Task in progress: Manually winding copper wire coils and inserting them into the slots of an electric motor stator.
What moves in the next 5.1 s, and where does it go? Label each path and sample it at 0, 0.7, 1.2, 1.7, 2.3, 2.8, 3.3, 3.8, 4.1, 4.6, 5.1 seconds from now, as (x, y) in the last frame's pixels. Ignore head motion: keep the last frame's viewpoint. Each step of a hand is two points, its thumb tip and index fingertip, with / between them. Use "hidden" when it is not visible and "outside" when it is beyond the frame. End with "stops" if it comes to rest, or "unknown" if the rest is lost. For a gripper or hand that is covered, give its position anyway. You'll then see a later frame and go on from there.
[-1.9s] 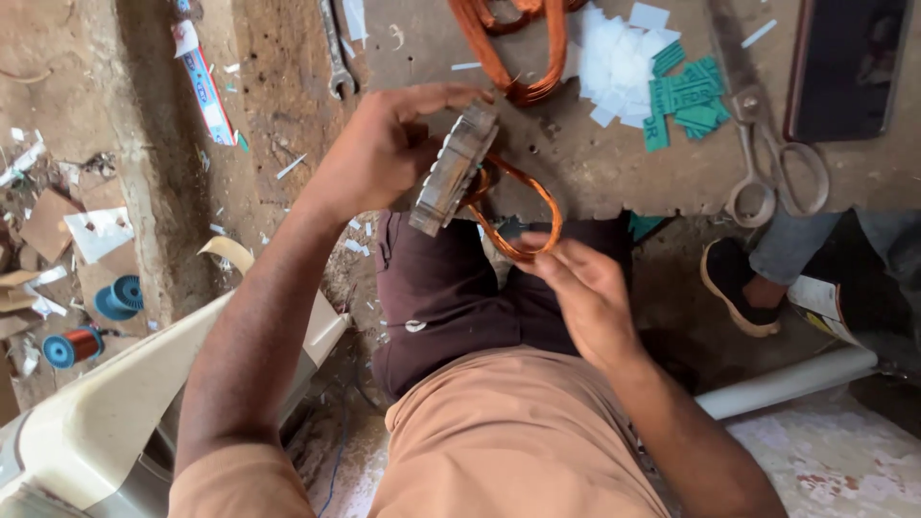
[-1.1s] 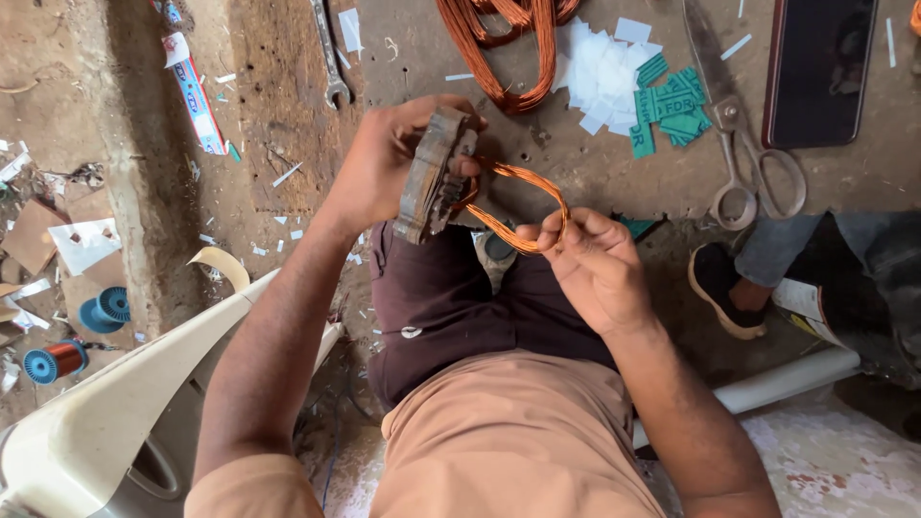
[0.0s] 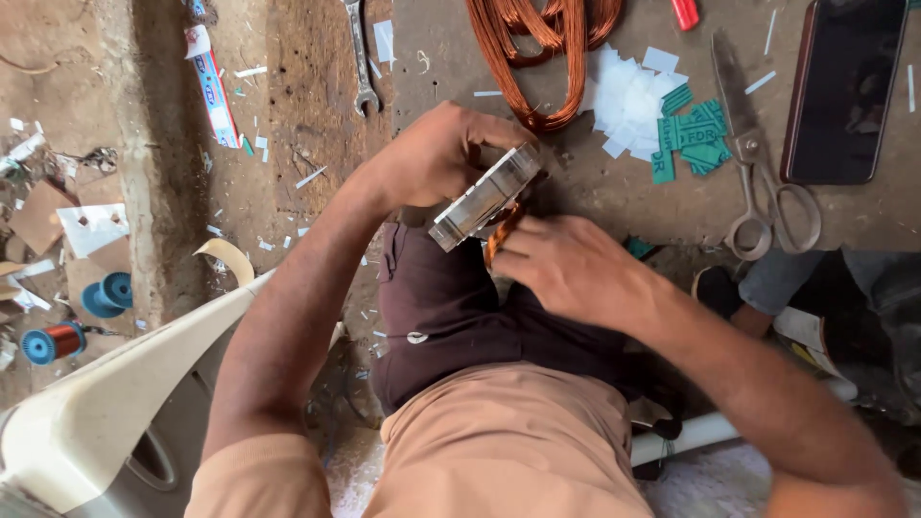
small copper wire coil: (504, 230) (513, 201) (516, 189) (519, 191) (484, 164) (515, 189) (513, 193) (511, 194) (468, 178) stops
left hand: (506, 196)/(536, 159) (485, 175)/(491, 128) (470, 176)/(472, 175) (465, 199)/(485, 200) (470, 202)/(483, 195) (456, 201)/(477, 196) (455, 203)/(469, 200) (451, 205)/(468, 195) (451, 205)/(462, 201) (459, 201)/(465, 195) (465, 198)/(466, 198)
right hand: (525, 266)/(510, 263) (502, 234)/(498, 222) (505, 225)/(502, 208) (508, 226)/(509, 211) (501, 230)/(504, 218) (497, 226)/(501, 213) (500, 228)/(502, 216) (496, 231)/(499, 216) (494, 231)/(500, 217) (493, 229)/(503, 215) (488, 236)/(503, 221)

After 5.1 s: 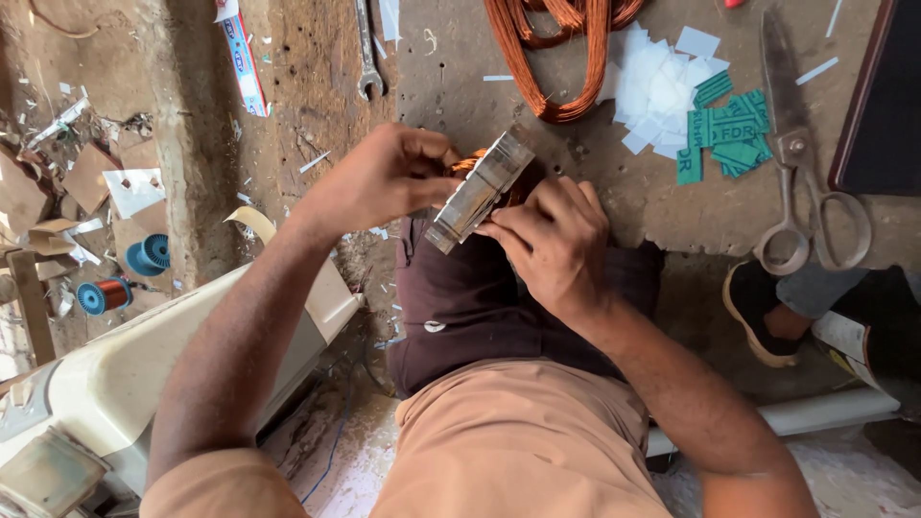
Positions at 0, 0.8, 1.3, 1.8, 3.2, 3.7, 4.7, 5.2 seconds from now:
small copper wire coil: (466, 164) (468, 162) (505, 195) (503, 201) (472, 167) (510, 187) (510, 197) (507, 197)
small white insulation paper piece: hidden hidden (622, 155) (525, 290) (491, 226) (483, 218) hidden hidden
left hand: (462, 189)/(464, 187) (454, 186)/(495, 142) (469, 195)/(476, 134) (514, 301)/(509, 276) (465, 181)/(456, 148) (472, 179)/(479, 153) (465, 174)/(481, 141) (469, 180)/(481, 142)
right hand: (486, 229)/(501, 215) (495, 229)/(486, 221) (569, 211)/(603, 167) (547, 301)/(549, 283) (499, 228)/(499, 215) (507, 224)/(492, 210) (497, 224)/(493, 213) (497, 228)/(490, 212)

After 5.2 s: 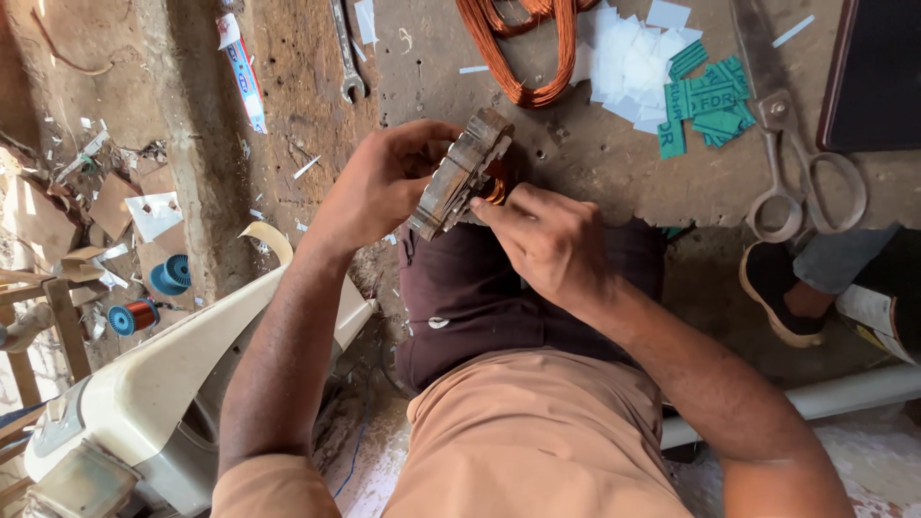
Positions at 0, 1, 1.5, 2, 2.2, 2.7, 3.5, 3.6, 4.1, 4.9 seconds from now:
left hand: (457, 172)/(468, 134) (435, 151)/(460, 78) (437, 146)/(455, 70) (427, 151)/(468, 69) (423, 153)/(454, 46) (434, 143)/(468, 86) (421, 150)/(473, 93) (438, 150)/(473, 97) (438, 143)/(446, 92) (454, 145)/(467, 174)
right hand: (488, 218)/(480, 201) (492, 171)/(508, 132) (499, 164)/(510, 134) (505, 187)/(505, 166) (521, 210)/(519, 194) (492, 176)/(504, 143) (500, 172)/(502, 141) (504, 167)/(508, 143) (530, 183)/(518, 159) (492, 175)/(494, 157)

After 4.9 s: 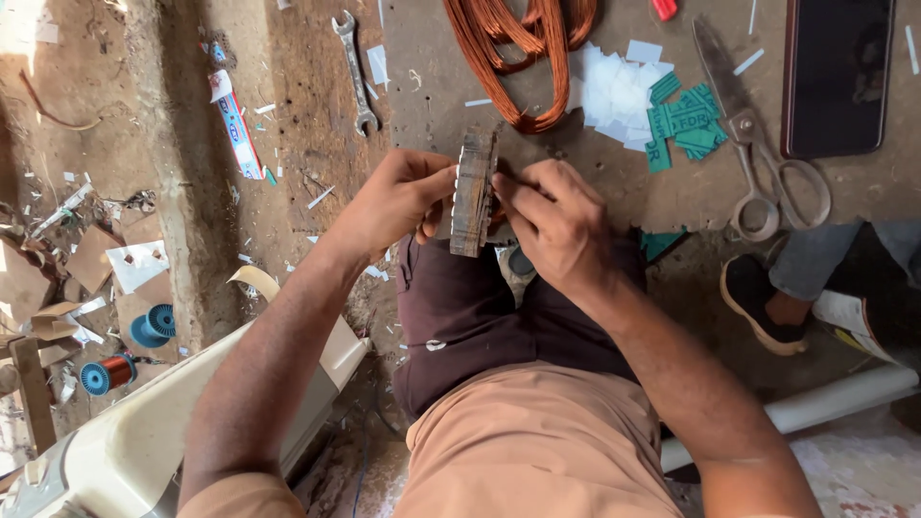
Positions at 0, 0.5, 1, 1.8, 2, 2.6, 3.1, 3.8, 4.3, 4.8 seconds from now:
left hand: (463, 169)/(475, 194) (468, 166)/(471, 196) (464, 177)/(471, 190) (459, 194)/(458, 162) (453, 196)/(464, 166) (449, 198)/(470, 165) (445, 174)/(454, 169) (450, 182)/(480, 127) (450, 181)/(475, 124) (460, 181)/(476, 123)
right hand: (500, 193)/(502, 176) (492, 221)/(504, 225) (529, 237)/(498, 212) (507, 190)/(505, 169) (505, 187)/(505, 174) (508, 184)/(509, 168) (491, 199)/(500, 175) (502, 192)/(506, 177) (508, 171)/(503, 160) (520, 180)/(508, 166)

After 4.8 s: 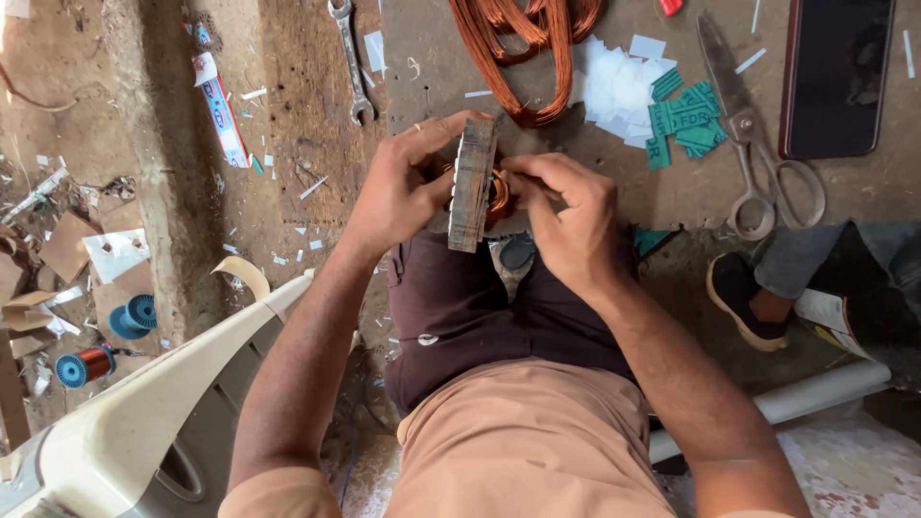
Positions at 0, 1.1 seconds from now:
left hand: (464, 174)/(482, 115) (446, 166)/(473, 112)

